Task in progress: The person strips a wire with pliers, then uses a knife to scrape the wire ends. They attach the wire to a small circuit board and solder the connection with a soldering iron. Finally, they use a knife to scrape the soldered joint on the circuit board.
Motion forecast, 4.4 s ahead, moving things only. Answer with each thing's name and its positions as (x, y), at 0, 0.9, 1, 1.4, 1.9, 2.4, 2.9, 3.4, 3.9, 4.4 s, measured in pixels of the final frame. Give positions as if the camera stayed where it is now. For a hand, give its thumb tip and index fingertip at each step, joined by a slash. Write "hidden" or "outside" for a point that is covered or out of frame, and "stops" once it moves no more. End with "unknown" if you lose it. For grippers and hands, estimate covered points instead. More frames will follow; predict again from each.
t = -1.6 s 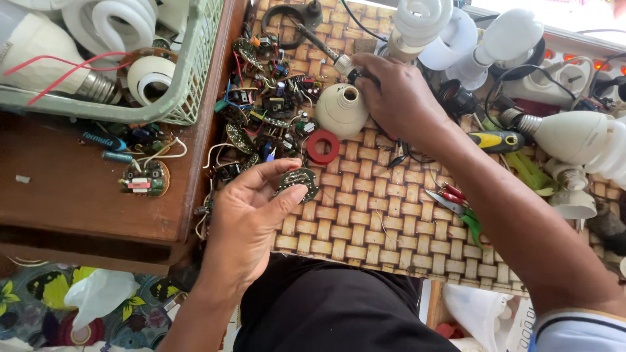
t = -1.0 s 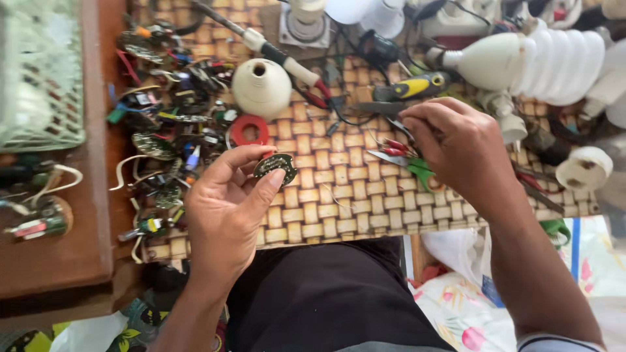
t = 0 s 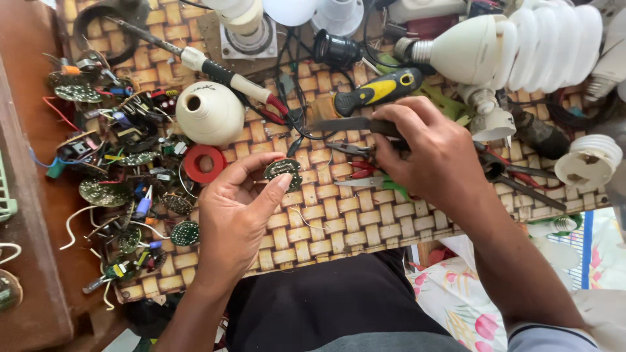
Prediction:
small round green circuit board: (284, 173) (253, 180) (241, 184) (109, 199) (46, 215) (194, 215) (243, 241) (245, 234) stops
knife with wooden handle: (374, 125) (349, 150) (342, 155) (337, 156) (358, 122) (375, 93) (395, 168) (381, 156) (378, 162) (369, 159)
left hand: (287, 178)/(281, 155) (261, 192)/(251, 164) (248, 196)/(237, 167) (125, 211)/(86, 180) (64, 225)/(21, 193) (196, 226)/(202, 191) (254, 251)/(256, 221) (253, 241)/(265, 217) (255, 237)/(265, 222) (256, 240)/(266, 226)
right hand: (374, 135)/(376, 116) (344, 174)/(360, 128) (325, 173)/(333, 137) (291, 177)/(291, 166) (288, 156)/(285, 146) (270, 175)/(265, 151) (285, 208)/(279, 204) (288, 201)/(288, 199) (288, 207)/(284, 203) (287, 204)/(281, 201)

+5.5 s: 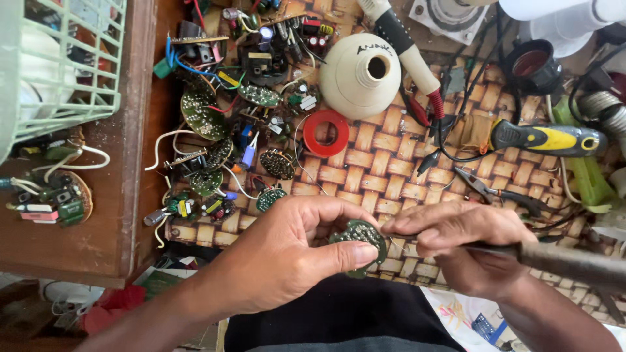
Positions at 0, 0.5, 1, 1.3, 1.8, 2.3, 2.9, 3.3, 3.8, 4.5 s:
small round green circuit board: (358, 242) (361, 244) (360, 246) (359, 244) (354, 215) (379, 209) (397, 211) (399, 211) (403, 208) (413, 211)
knife with wooden handle: (523, 254) (519, 257) (513, 261) (512, 259) (540, 262) (502, 284) (501, 296) (499, 299) (453, 308) (524, 290)
left hand: (374, 252)/(382, 235) (376, 252)/(391, 232) (374, 255)/(390, 233) (375, 252)/(389, 235) (367, 221)/(369, 197) (359, 213)/(371, 182) (380, 223)/(381, 189) (384, 222)/(384, 190) (388, 221)/(386, 186) (394, 221)/(393, 189)
right hand: (427, 244)/(427, 244) (424, 252)/(424, 248) (425, 246)/(420, 253) (420, 252)/(419, 251) (442, 225)/(427, 214) (411, 228)/(411, 214) (419, 237)/(420, 225) (420, 240)/(425, 225) (404, 248)/(418, 229) (443, 237)/(439, 225)

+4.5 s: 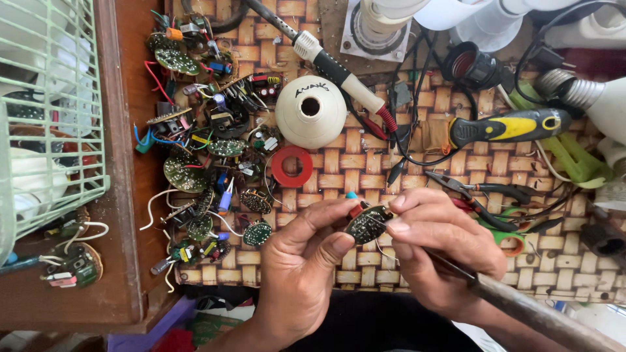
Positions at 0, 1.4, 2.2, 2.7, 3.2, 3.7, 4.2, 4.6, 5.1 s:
knife with wooden handle: (479, 284) (476, 264) (467, 268) (456, 295) (429, 307) (464, 289) (476, 270) (478, 265) (478, 263)
left hand: (350, 237)/(350, 206) (351, 234)/(353, 203) (356, 232)/(353, 202) (355, 235)/(353, 207) (352, 232)/(351, 203) (354, 228)/(353, 199) (355, 225)/(357, 197) stops
right hand: (400, 243)/(394, 233) (399, 240)/(390, 230) (391, 239)/(383, 228) (384, 248)/(383, 237) (380, 257)/(377, 231) (392, 246)/(390, 229) (398, 239)/(388, 226) stops

